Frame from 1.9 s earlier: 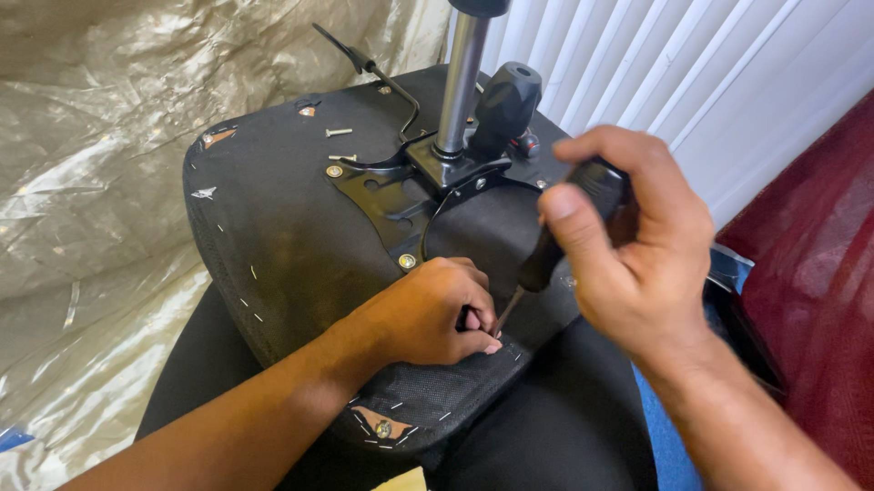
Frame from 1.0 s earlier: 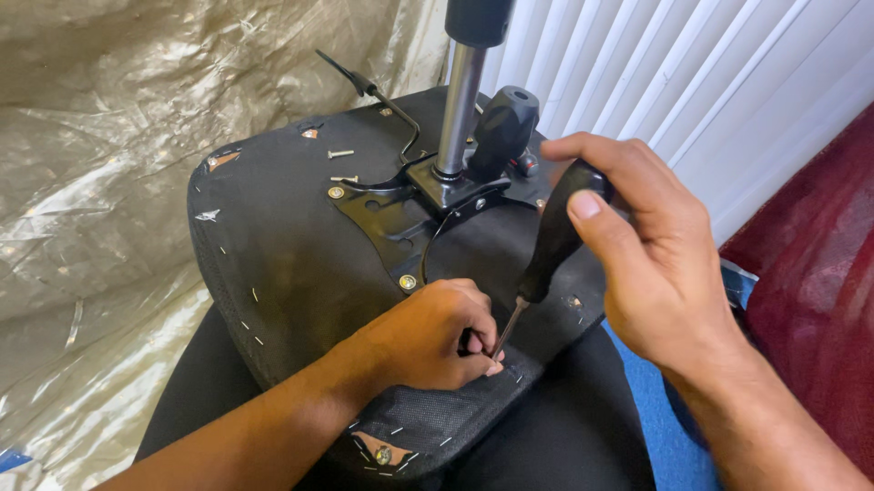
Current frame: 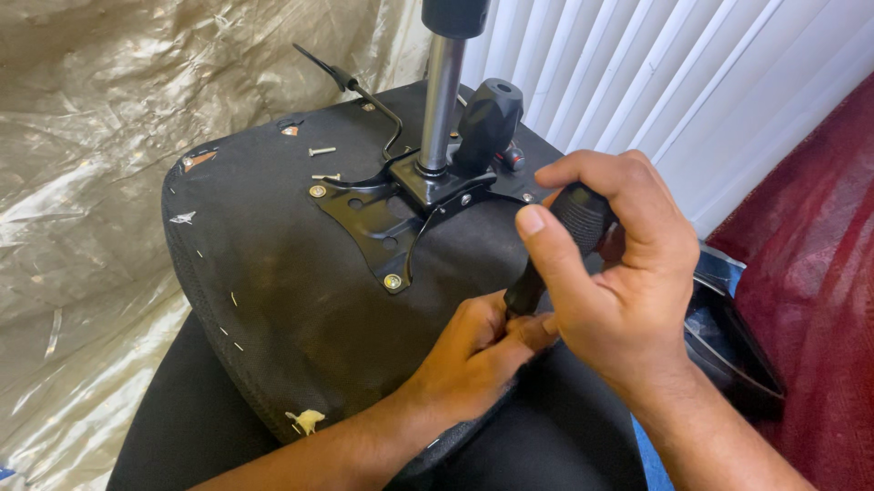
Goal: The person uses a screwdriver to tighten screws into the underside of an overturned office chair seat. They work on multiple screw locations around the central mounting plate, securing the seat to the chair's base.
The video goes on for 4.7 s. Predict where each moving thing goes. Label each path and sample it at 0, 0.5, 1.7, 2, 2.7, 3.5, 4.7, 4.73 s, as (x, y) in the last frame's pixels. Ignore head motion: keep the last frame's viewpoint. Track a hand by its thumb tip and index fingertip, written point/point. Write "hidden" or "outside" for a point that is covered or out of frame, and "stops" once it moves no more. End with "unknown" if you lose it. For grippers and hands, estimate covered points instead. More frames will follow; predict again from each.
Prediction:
black-handled screwdriver: (535, 276) (554, 285) (545, 268) (543, 267) (541, 272) (546, 261) (529, 270) (531, 271)
left hand: (555, 324)/(538, 342) (540, 339)/(484, 356) (515, 298)/(534, 327) (510, 302)/(538, 298) (545, 311)/(533, 275) (534, 330)/(535, 269) (540, 323)/(527, 281) (538, 323)/(520, 278)
right hand: (533, 214)/(550, 184) (611, 250)/(536, 183) (570, 260)/(531, 193) (547, 269)/(532, 202) (554, 228)/(572, 163) (520, 251)/(555, 183) (487, 250)/(519, 213) (485, 249)/(520, 214)

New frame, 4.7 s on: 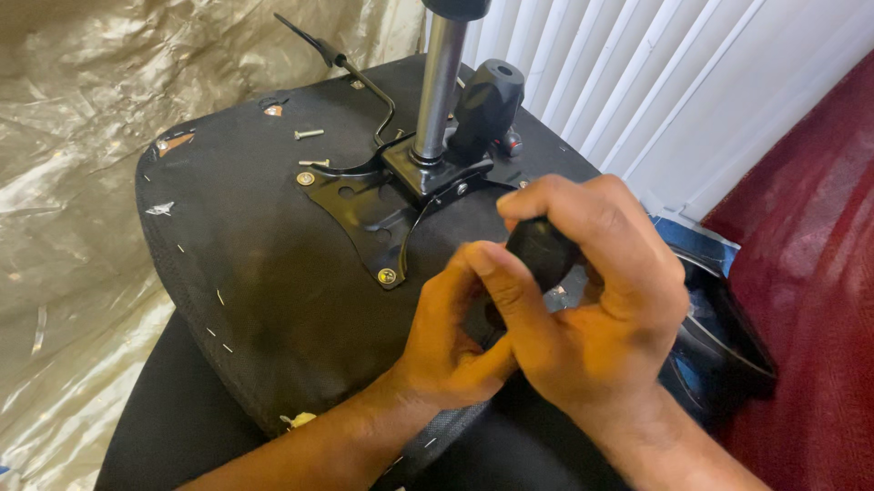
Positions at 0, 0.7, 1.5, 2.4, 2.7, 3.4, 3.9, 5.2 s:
black-handled screwdriver: (533, 267) (538, 252) (564, 249) (532, 258) (569, 241) (532, 250) (551, 237) (539, 253)
left hand: (538, 321)/(519, 272) (527, 296)/(507, 287) (555, 312)/(530, 269) (512, 273)/(534, 256) (560, 322)/(526, 266) (511, 283)/(541, 290) (528, 307)/(525, 272) (519, 303)/(527, 256)
right hand: (483, 245)/(522, 206) (552, 212)/(561, 152) (527, 210)/(574, 182) (531, 214)/(551, 164) (531, 189)/(585, 168) (543, 212)/(535, 152) (510, 216)/(545, 160) (522, 181)/(549, 141)

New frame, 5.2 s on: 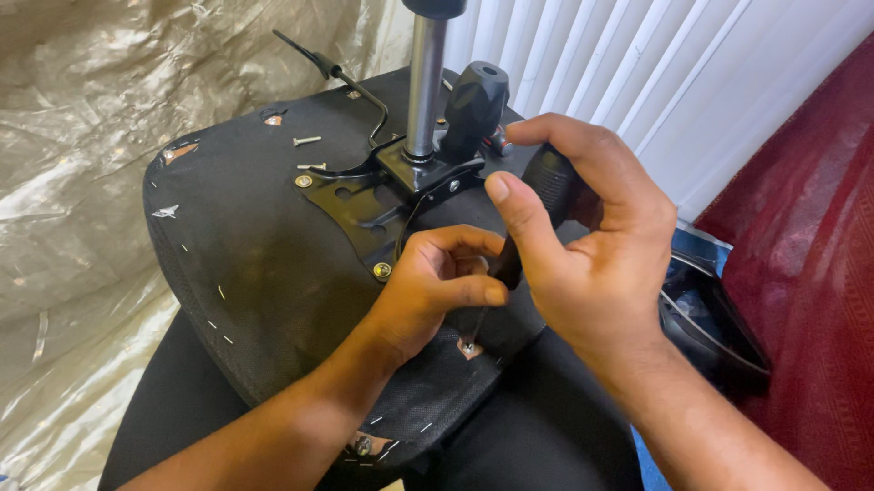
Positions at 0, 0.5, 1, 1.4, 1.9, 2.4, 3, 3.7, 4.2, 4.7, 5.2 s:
left hand: (503, 295)/(510, 251) (490, 270)/(519, 261) (508, 282)/(510, 248) (524, 302)/(513, 263) (491, 268)/(524, 268) (527, 313)/(540, 277) (482, 269)/(523, 282) (512, 311)/(522, 264) (483, 264)/(517, 282) (502, 295)/(514, 257) (496, 264)/(524, 270)
right hand: (495, 176)/(518, 139) (507, 188)/(492, 129) (515, 188)/(520, 129) (504, 187)/(526, 150) (530, 194)/(504, 133) (525, 179)/(552, 161) (556, 171)/(498, 130) (492, 181)/(517, 140) (521, 216)/(497, 136) (497, 193)/(526, 146) (514, 197)/(519, 135)

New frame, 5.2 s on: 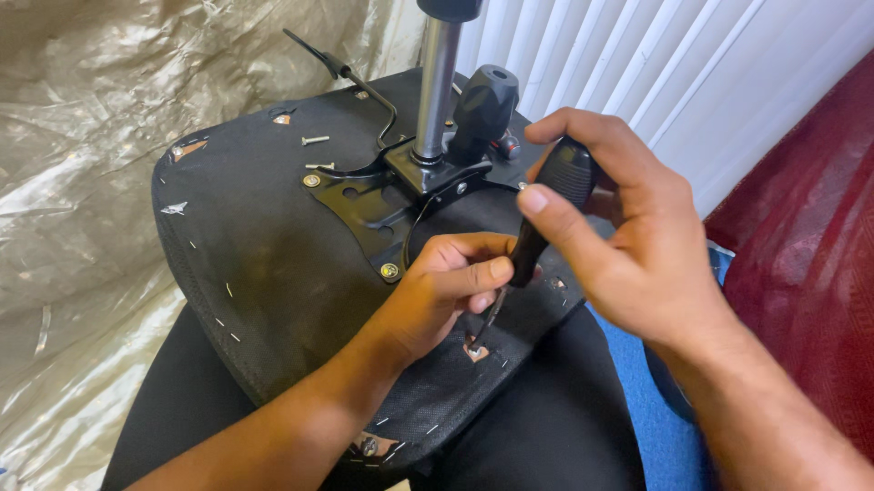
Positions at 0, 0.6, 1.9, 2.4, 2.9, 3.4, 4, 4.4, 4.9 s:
black-handled screwdriver: (533, 237) (532, 243) (559, 234) (554, 242) (560, 232) (556, 232) (554, 234) (538, 236) (534, 234)
left hand: (508, 265)/(534, 272) (503, 297)/(534, 288) (495, 337)/(518, 312) (490, 352)/(510, 330) (487, 348)/(505, 321) (487, 350)/(504, 325) (488, 355)/(499, 329) (494, 357)/(499, 331) (501, 363)/(502, 335)
right hand: (530, 199)/(536, 136) (499, 203)/(532, 144) (601, 166)/(574, 113) (583, 182)/(567, 123) (593, 174)/(580, 119) (579, 184)/(578, 113) (573, 187)/(569, 102) (581, 193)/(551, 92) (568, 186)/(545, 89)

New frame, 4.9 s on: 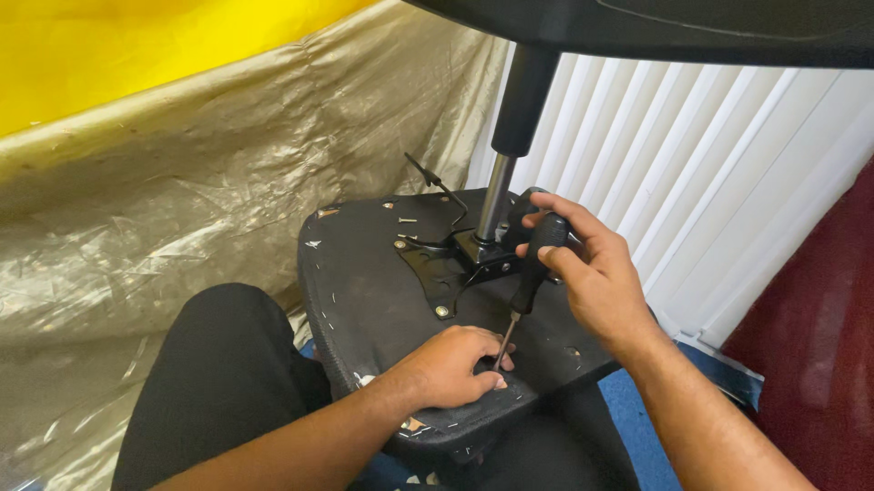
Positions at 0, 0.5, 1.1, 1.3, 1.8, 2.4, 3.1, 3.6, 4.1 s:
black-handled screwdriver: (527, 284) (528, 282) (539, 282) (531, 283) (529, 277) (535, 279) (551, 289) (546, 291) (533, 286)
right hand: (548, 255)/(535, 200) (541, 256)/(530, 198) (550, 256)/(552, 203) (533, 258)/(539, 206) (529, 243)/(538, 188) (551, 243)/(548, 194) (557, 247)/(565, 211) (549, 254)/(562, 217) (546, 248)/(541, 204)

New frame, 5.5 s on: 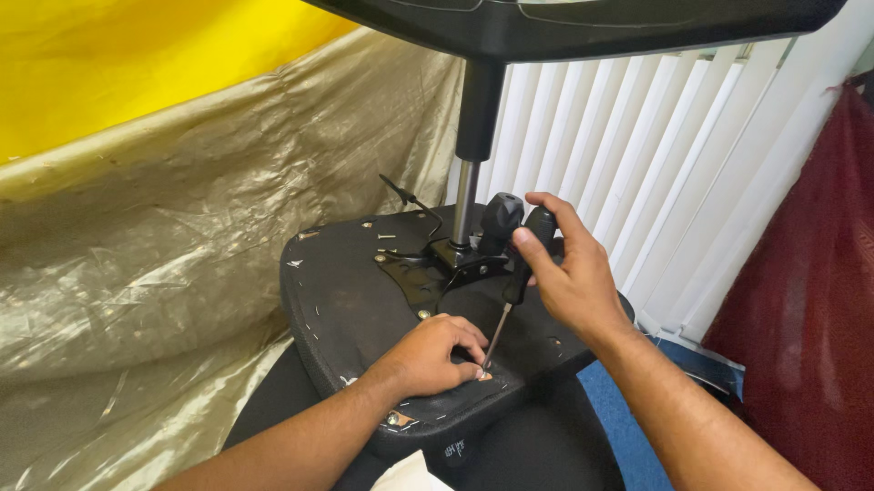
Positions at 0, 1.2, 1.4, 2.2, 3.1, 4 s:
right hand: (521, 241)/(532, 206) (522, 239)/(521, 193) (528, 242)/(522, 198) (506, 243)/(515, 208) (512, 240)/(505, 200) (506, 250)/(519, 205)

